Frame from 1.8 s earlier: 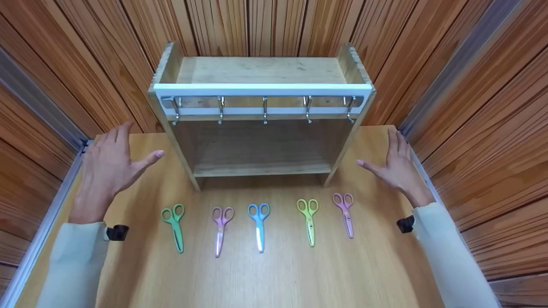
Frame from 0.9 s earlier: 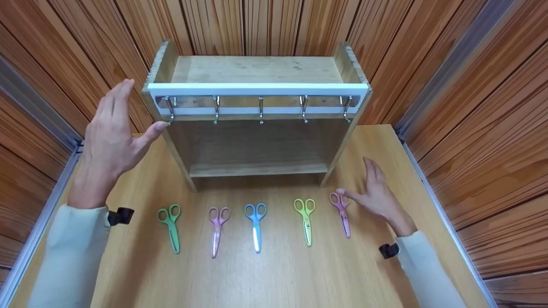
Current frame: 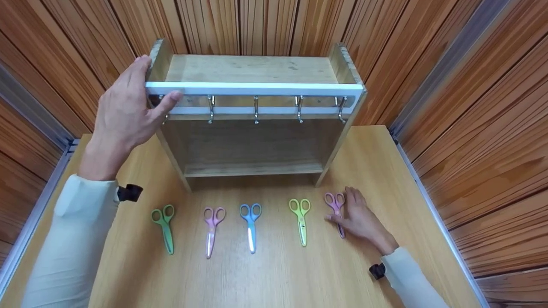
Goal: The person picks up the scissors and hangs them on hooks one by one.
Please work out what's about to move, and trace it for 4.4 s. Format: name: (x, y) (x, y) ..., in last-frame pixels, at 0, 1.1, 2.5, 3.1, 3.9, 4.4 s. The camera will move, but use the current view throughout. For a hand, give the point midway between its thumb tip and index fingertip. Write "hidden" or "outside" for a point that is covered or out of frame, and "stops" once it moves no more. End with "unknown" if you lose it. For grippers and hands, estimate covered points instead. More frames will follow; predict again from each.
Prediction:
dark pink scissors: (337, 212) (335, 211) (332, 176) (330, 157) (333, 138) (332, 136)
right hand: (341, 202) (339, 208) (327, 174) (324, 155) (326, 133) (326, 131)

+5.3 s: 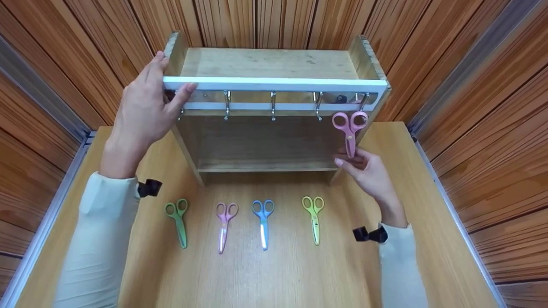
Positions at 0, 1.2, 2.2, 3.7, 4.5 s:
yellow scissors: (314, 217) (314, 217) (315, 213) (310, 193) (307, 173)
right hand: (343, 157) (318, 208) (323, 209) (304, 191) (299, 170)

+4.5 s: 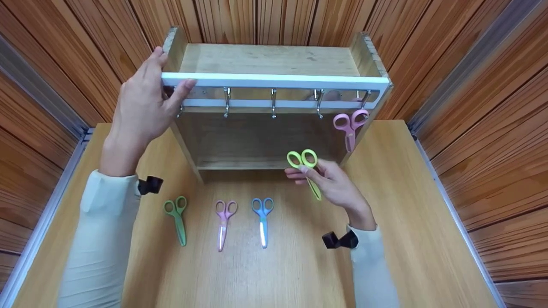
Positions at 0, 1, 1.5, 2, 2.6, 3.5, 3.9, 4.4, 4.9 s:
yellow scissors: (307, 171) (315, 139) (312, 135) (311, 132) stops
right hand: (299, 168) (306, 135) (304, 130) (304, 128) (308, 148) (283, 192) (274, 206) (266, 213) (276, 208)

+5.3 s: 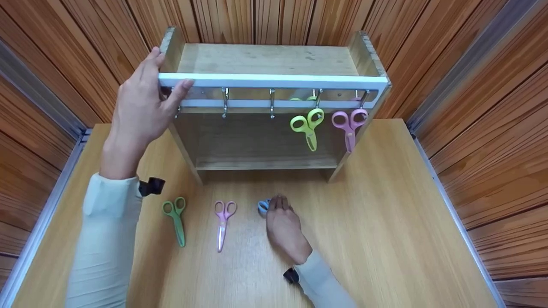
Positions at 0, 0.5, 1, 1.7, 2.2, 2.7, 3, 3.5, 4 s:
blue scissors: (268, 214) (270, 205) (274, 192) (274, 171) (272, 152) (269, 137) (269, 137) (267, 134) (269, 131)
right hand: (278, 204) (275, 207) (273, 196) (265, 167) (263, 149) (259, 135) (257, 132) (256, 130) (260, 135)

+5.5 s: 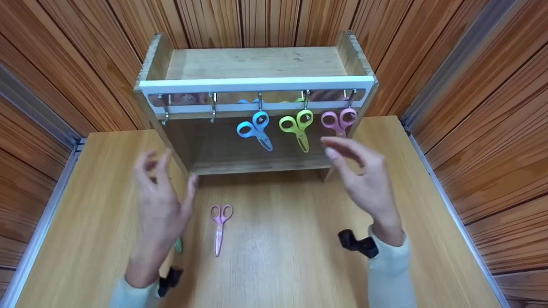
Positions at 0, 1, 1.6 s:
left hand: (186, 163) (225, 218) (228, 220)
right hand: (329, 149) (361, 55) (346, 53)

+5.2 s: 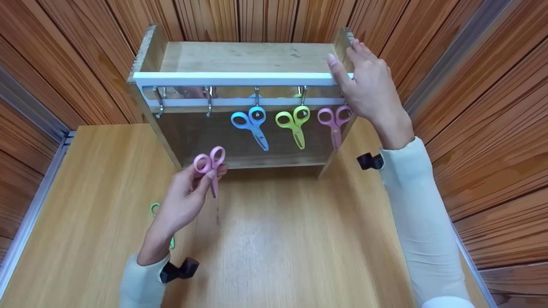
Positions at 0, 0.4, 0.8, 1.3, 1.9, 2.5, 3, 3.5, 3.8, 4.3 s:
light pink scissors: (211, 171) (209, 158) (204, 143) (205, 133) (208, 131) stops
left hand: (223, 168) (221, 157) (215, 140) (216, 130) (216, 131) (212, 149) (206, 170) (187, 186) (176, 197) (165, 211)

